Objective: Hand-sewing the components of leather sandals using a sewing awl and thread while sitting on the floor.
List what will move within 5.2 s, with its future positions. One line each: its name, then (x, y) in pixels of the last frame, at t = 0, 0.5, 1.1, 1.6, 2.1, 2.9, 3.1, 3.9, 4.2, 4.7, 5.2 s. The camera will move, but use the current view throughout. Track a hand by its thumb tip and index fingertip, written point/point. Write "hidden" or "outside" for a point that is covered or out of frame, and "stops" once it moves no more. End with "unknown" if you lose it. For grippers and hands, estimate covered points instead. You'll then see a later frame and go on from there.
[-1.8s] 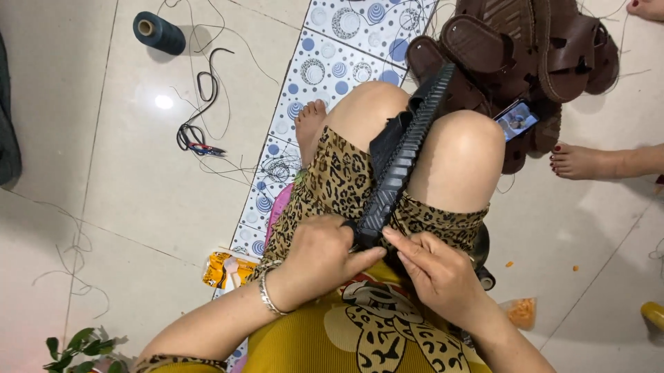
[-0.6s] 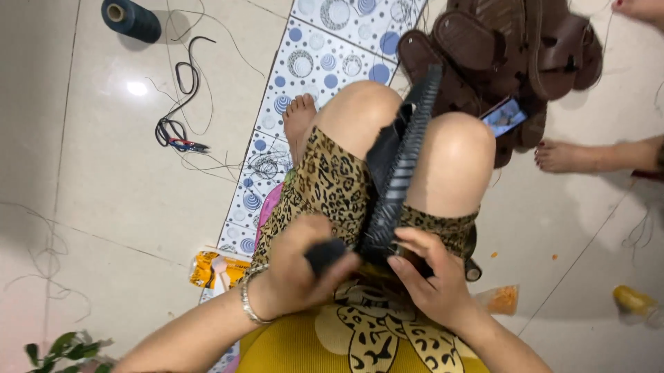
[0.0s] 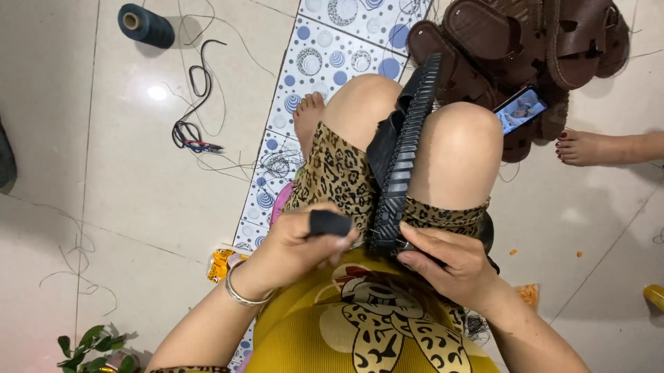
black sandal with ridged sole: (400, 155) (403, 154) (403, 154) (404, 163) (396, 159) (397, 162) (421, 151) (374, 128) (377, 177) (383, 260) (373, 255)
red-handled thread snips: hidden hidden hidden hidden hidden (460, 172) (460, 172) (460, 172) (480, 176) (544, 198) (502, 272)
left hand: (347, 246)/(347, 245) (368, 257)/(373, 243) (404, 258)/(395, 194) (397, 253)/(391, 178) (392, 255)/(370, 176) (400, 260)/(378, 188) (410, 246)/(407, 211) (344, 153)/(337, 145) unknown
right hand: (401, 257)/(404, 228) (407, 262)/(402, 229) (430, 278)/(420, 241) (446, 245)/(423, 240) unknown

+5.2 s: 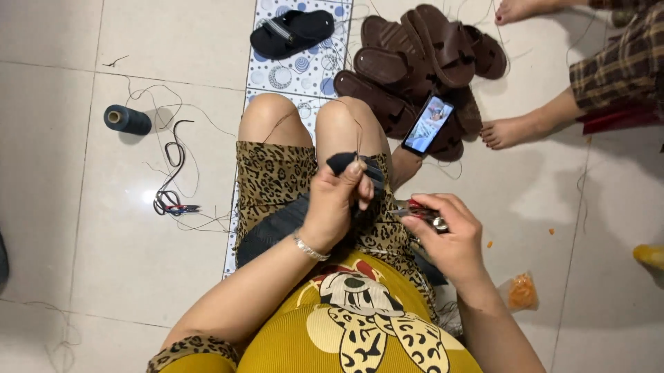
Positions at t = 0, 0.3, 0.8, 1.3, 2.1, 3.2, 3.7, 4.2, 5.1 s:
black sandal with ridged sole: (306, 220) (298, 221) (293, 215) (309, 219) (298, 217) hidden hidden hidden hidden
red-handled thread snips: (418, 211) (396, 200) (401, 201) (326, 223) (253, 217) hidden (433, 122) (441, 230) (415, 217)
left hand: (355, 161)/(358, 167) (349, 165)/(355, 169) (349, 174)/(353, 177) (238, 239)/(226, 239) (228, 242)/(231, 243) (202, 208)/(194, 204) (251, 101)/(272, 58) (344, 354)/(380, 319) (266, 165)/(274, 169)
right hand: (404, 217)/(414, 195) (390, 208)/(404, 190) (391, 205)/(401, 196) (319, 236)/(321, 213) (258, 222)/(260, 209) unknown

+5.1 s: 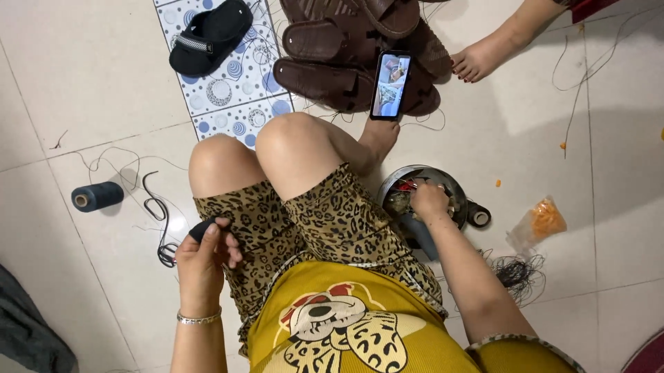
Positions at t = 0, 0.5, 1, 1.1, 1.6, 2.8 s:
flat blue-gray piece: (420, 236) (420, 236) (417, 228) (417, 226) (414, 218) (436, 209)
right hand: (414, 193)/(416, 182) (423, 210)/(423, 209) (417, 220)/(418, 225) (414, 217)/(416, 222) (420, 227)/(421, 229) (434, 231)/(424, 222)

